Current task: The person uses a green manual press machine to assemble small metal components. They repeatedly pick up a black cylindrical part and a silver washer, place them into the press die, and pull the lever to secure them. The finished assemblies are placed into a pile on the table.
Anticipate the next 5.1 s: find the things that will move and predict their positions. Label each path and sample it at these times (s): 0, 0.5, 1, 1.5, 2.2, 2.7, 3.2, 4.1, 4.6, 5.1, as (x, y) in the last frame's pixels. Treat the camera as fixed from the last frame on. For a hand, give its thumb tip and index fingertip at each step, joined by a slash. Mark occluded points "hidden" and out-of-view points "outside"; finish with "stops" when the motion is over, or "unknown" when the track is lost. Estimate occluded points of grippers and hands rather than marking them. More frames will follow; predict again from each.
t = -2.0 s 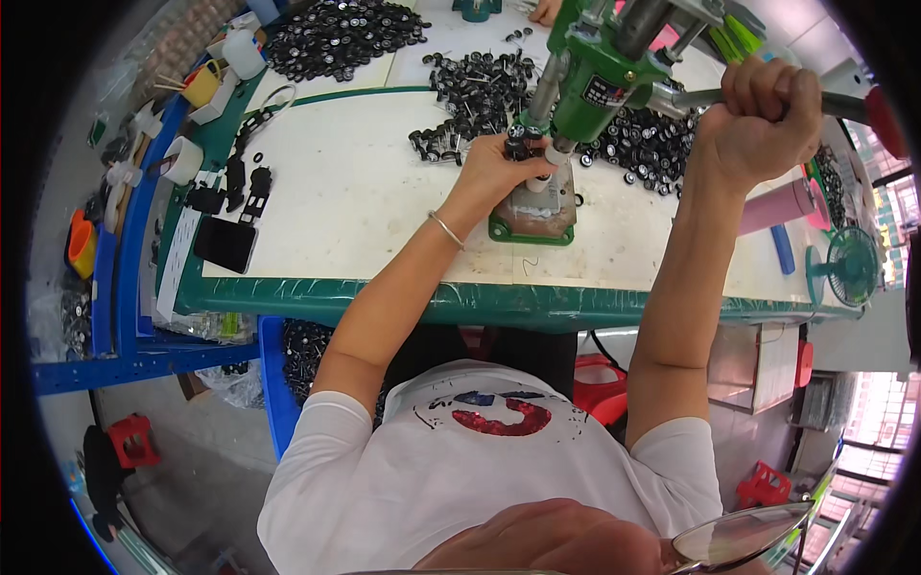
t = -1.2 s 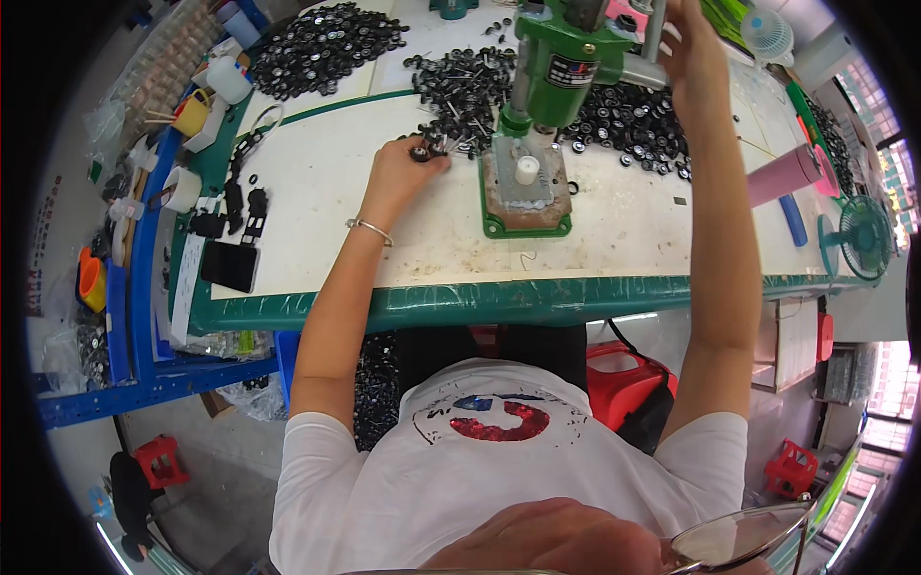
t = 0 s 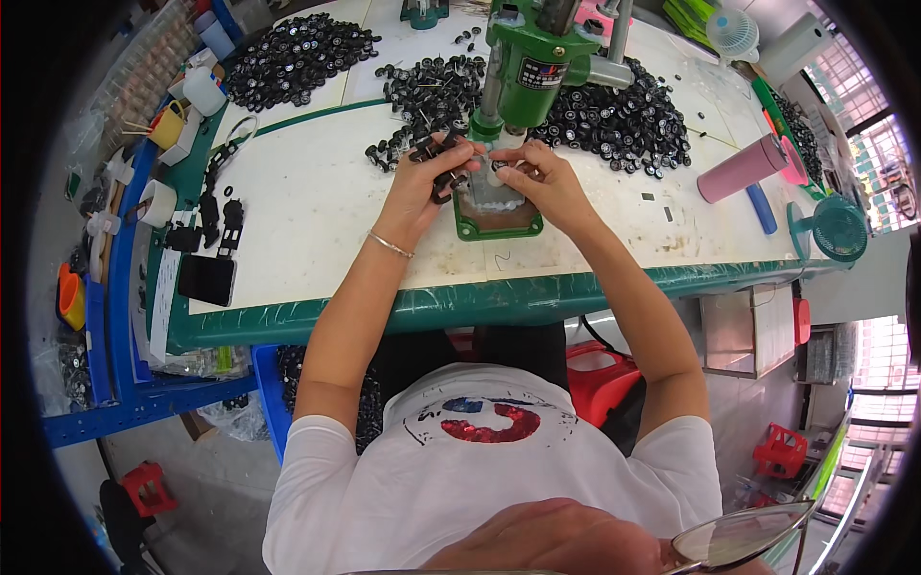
metal press lever with red grip: (620, 26) (620, 26) (620, 26) (620, 26) (612, 28) (620, 33) (638, 45) outside (622, 13) (622, 13)
handful of black wheel-and-axle assemblies: (439, 161) (449, 164) (449, 197) (458, 180) (467, 150) (471, 150) (467, 156) (298, 249) hidden hidden
left hand: (465, 148)/(463, 145) (487, 156)/(477, 152) (464, 176)/(475, 169) (487, 169)/(490, 163) (504, 160)/(496, 148) (510, 160)/(501, 146) (504, 168)/(495, 151) (310, 227)/(312, 234) (309, 386)/(304, 354) (391, 100)/(381, 91)
right hand: (500, 177)/(494, 161) (511, 175)/(510, 158) (494, 191)/(489, 185) (496, 184)/(490, 179) outside unknown

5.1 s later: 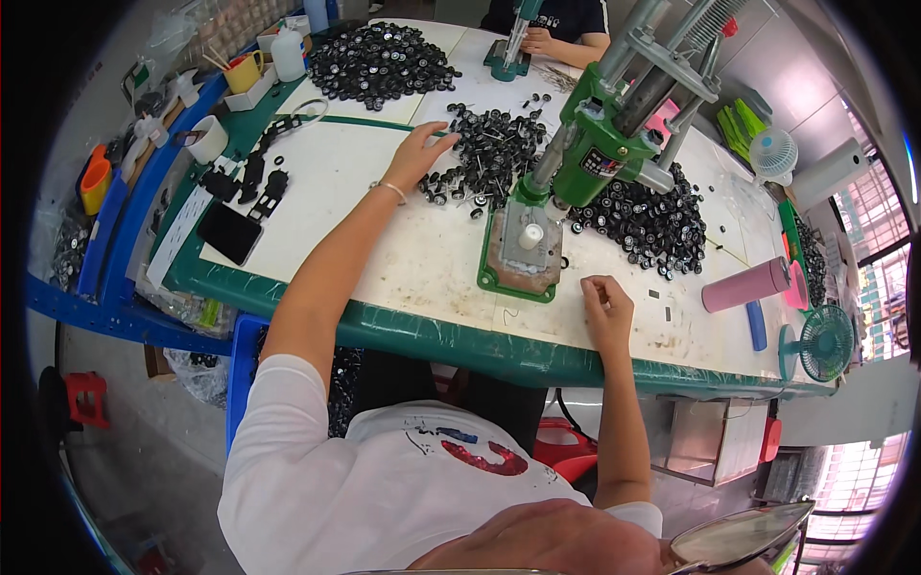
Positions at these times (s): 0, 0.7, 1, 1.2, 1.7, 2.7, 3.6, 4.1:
pile of black wheels with metal axles: (489, 151) (485, 165) (470, 179) (471, 196) (468, 216) stops
pile of black wheels with silver hubs: (648, 218) (648, 218) (648, 218) (648, 218) (648, 218) (630, 199) (624, 211) (623, 216)
left hand: (454, 138)/(447, 126) (480, 137)/(476, 141) (451, 180)/(448, 176) (455, 211)/(447, 188) (424, 269)/(410, 230) (397, 288)/(399, 279) (411, 284)/(415, 275) (412, 294)/(415, 284)
right hand: (586, 282)/(586, 283) (591, 283)/(584, 290) (589, 277)/(582, 284) (588, 275)/(583, 281) (588, 277)/(582, 282) (696, 229)/(706, 229) (641, 226)/(645, 226) (649, 241)/(654, 232)

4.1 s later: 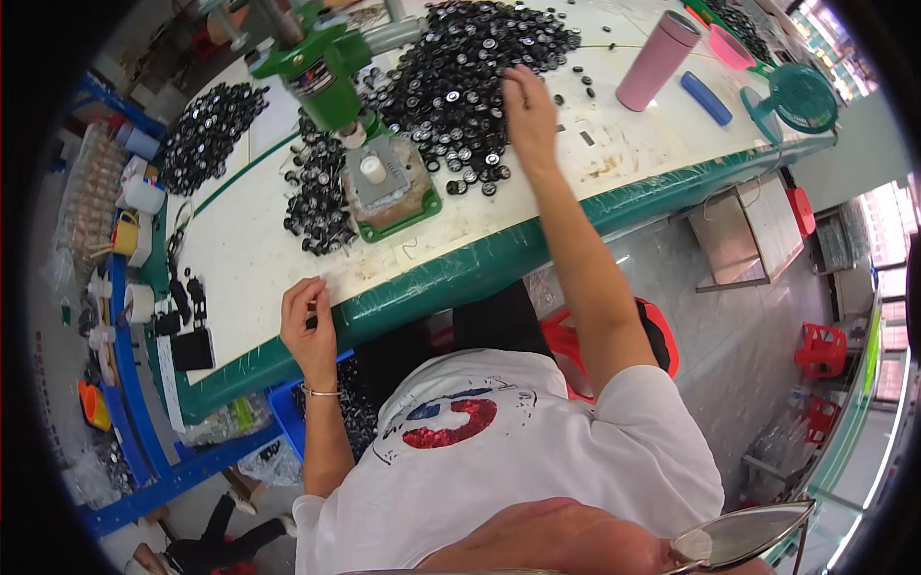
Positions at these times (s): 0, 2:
right hand: (507, 85)/(509, 74) (530, 134)/(531, 125)

